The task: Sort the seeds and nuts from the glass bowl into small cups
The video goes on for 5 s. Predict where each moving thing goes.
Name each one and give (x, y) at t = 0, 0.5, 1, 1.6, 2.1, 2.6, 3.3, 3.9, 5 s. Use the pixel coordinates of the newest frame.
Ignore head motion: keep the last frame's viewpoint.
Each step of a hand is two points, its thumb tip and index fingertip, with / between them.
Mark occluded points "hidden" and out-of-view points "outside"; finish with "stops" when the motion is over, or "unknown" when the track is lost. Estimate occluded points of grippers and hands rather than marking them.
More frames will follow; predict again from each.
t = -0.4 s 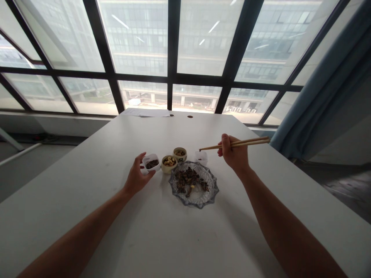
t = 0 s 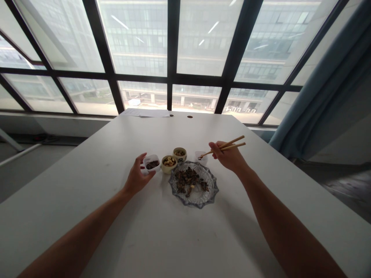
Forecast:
pair of wooden chopsticks: (223, 148) (218, 153) (215, 155) (238, 144) (230, 145) (226, 147) (230, 147) (215, 155) (224, 147)
right hand: (210, 141)/(215, 153) (203, 150)/(206, 162) (201, 151)/(204, 163) (226, 132)/(222, 146) (218, 137)/(217, 150) (215, 140)/(216, 152) (218, 138)/(218, 150) (200, 154)/(206, 165) (217, 136)/(215, 147)

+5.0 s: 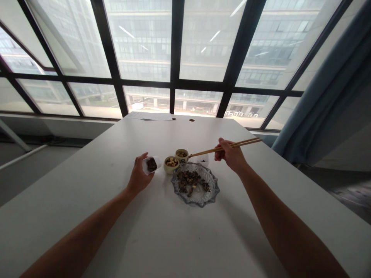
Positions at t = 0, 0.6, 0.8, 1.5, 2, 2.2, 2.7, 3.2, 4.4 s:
pair of wooden chopsticks: (225, 148) (225, 148) (225, 148) (185, 157) (219, 155) (214, 157) (213, 157) (216, 155) (202, 159)
right hand: (218, 137)/(217, 148) (217, 138)/(217, 148) (217, 138)/(217, 149) (175, 150)/(178, 160) (207, 149)/(210, 161) (202, 154)/(205, 163) (200, 155)/(203, 164) (203, 151)/(205, 161) (196, 149)/(190, 157)

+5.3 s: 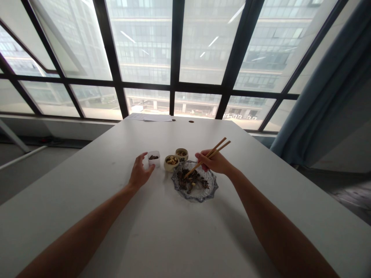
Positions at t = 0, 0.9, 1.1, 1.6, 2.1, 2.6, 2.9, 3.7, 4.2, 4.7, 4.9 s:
pair of wooden chopsticks: (208, 158) (207, 158) (207, 159) (209, 157) (208, 157) (219, 150) (219, 150) (209, 152) (209, 155) (204, 157) (206, 157)
left hand: (153, 164)/(147, 153) (155, 166)/(152, 158) (155, 166)/(153, 159) (156, 165)/(152, 162) (156, 165)/(152, 163) (157, 165)/(152, 166) (157, 166)/(151, 161) (160, 169)/(151, 154) (155, 164)/(147, 154) stops
right hand: (195, 154)/(200, 164) (193, 157)/(199, 166) (192, 159)/(200, 167) (195, 154)/(201, 163) (194, 156)/(201, 165) (212, 140)/(214, 151) (211, 139)/(212, 150) (204, 140)/(199, 153) (198, 147)/(201, 161) (192, 153)/(196, 164) (195, 150)/(198, 162)

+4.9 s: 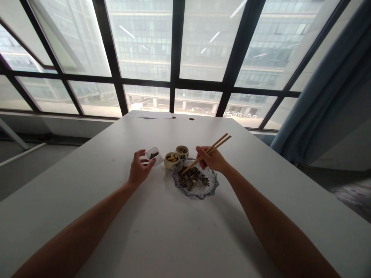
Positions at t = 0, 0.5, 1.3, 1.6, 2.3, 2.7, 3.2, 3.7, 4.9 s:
pair of wooden chopsticks: (206, 154) (217, 148) (229, 144) (238, 142) (228, 144) (223, 148) (212, 157) (219, 147) (219, 146)
left hand: (155, 159)/(145, 151) (152, 157)/(144, 151) (155, 160)/(145, 151) (155, 160)/(145, 151) (155, 161)/(147, 153) (156, 161)/(147, 152) (158, 164)/(149, 151) stops
right hand: (195, 147)/(198, 159) (209, 138)/(210, 150) (226, 132)/(221, 145) (231, 130)/(226, 143) (217, 136)/(217, 148) (211, 140)/(214, 153) (198, 157)/(206, 164) (212, 138)/(212, 151) (214, 134)/(208, 147)

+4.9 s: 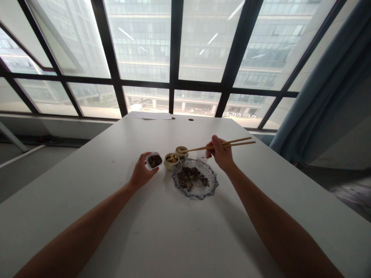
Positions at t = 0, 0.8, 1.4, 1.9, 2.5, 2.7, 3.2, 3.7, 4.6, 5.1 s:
pair of wooden chopsticks: (219, 146) (206, 154) (217, 153) (216, 153) (212, 154) (215, 151) (219, 149) (220, 148) (225, 146) (225, 146)
right hand: (214, 135)/(208, 147) (193, 151)/(198, 161) (202, 153)/(211, 162) (201, 154)/(211, 163) (199, 151)/(206, 161) (202, 148)/(207, 158) (207, 144)/(209, 155) (211, 141)/(212, 153) (215, 138)/(215, 150) (216, 138)/(215, 150)

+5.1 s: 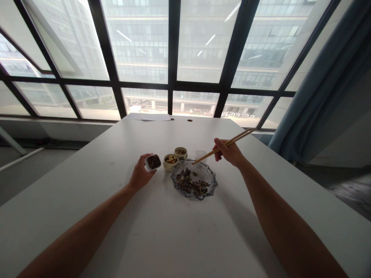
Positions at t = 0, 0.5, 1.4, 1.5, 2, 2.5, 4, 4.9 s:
pair of wooden chopsticks: (223, 146) (227, 143) (233, 143) (231, 144) (212, 152) (211, 153) (206, 156) (194, 158)
right hand: (214, 139)/(214, 150) (215, 138)/(216, 148) (225, 133)/(223, 145) (223, 132)/(220, 145) (202, 147)/(204, 156) (198, 150)/(202, 160) (192, 157)/(198, 164) (186, 150)/(185, 158)

